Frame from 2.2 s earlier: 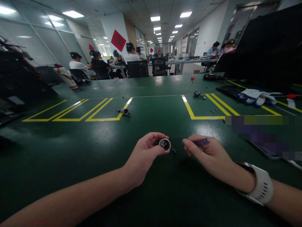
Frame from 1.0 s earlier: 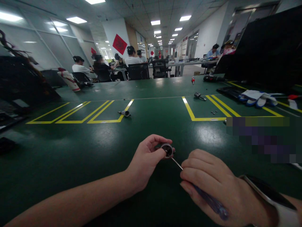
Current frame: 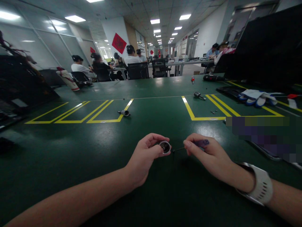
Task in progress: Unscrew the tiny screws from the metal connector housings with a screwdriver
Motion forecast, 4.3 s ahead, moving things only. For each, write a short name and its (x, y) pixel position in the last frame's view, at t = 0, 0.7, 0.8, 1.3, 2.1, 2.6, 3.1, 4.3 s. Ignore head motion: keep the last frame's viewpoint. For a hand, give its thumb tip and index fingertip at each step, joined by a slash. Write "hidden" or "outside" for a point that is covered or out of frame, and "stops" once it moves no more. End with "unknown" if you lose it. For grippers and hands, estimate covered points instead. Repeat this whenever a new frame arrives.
round metal connector housing: (165, 148) (167, 148) (169, 149) (168, 152) (166, 152) (164, 142) (157, 114) (158, 116)
purple-handled screwdriver: (195, 145) (212, 171) (205, 170) (199, 175) (195, 183) (206, 176) (188, 110) (184, 121)
left hand: (167, 147)/(167, 140) (169, 149)/(170, 140) (170, 150)/(171, 141) (170, 150)/(175, 143) (168, 149)/(173, 142) (168, 151)/(169, 134) (164, 121)/(159, 113) (166, 119)/(161, 119)
right hand: (185, 142)/(187, 152) (199, 171)/(192, 173) (193, 171)/(186, 171) (189, 174)/(181, 174) (185, 178)/(183, 183) (195, 173)/(190, 176) (180, 107)/(178, 113) (178, 117)/(175, 123)

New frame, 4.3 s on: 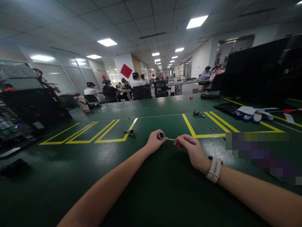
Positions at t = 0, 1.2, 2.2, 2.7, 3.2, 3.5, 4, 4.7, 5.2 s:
round metal connector housing: (161, 136) (164, 140) (165, 141) (165, 140) (166, 142) (165, 141) (166, 142) (165, 140) (164, 140)

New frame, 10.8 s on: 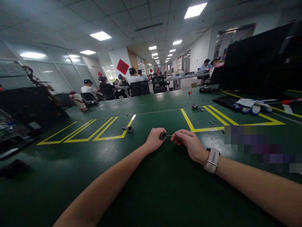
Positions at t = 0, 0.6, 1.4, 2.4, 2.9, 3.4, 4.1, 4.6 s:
purple-handled screwdriver: (176, 137) (181, 136) (181, 137) (184, 136) (182, 134) (180, 136) (177, 136) (176, 137)
left hand: (165, 137)/(165, 138) (164, 137)/(165, 137) (168, 136)/(165, 136) (169, 143)/(168, 140) (167, 135)/(166, 131) (168, 136)/(164, 133) (167, 135)/(163, 135) (165, 133)/(162, 135)
right hand: (175, 133)/(173, 138) (179, 132)/(178, 137) (177, 135)/(176, 140) (180, 132)/(180, 137) (180, 131)/(179, 134) (176, 134)/(175, 138) (174, 135)/(173, 139) (173, 136)/(173, 140)

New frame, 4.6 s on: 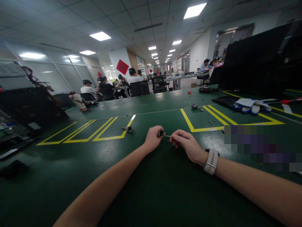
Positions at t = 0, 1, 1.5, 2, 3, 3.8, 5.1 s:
right hand: (173, 136)/(172, 140) (174, 135)/(173, 139) (175, 134)/(175, 138) (175, 133)/(175, 137) (178, 134)/(179, 138) (173, 134)/(172, 137) (174, 135)/(173, 138)

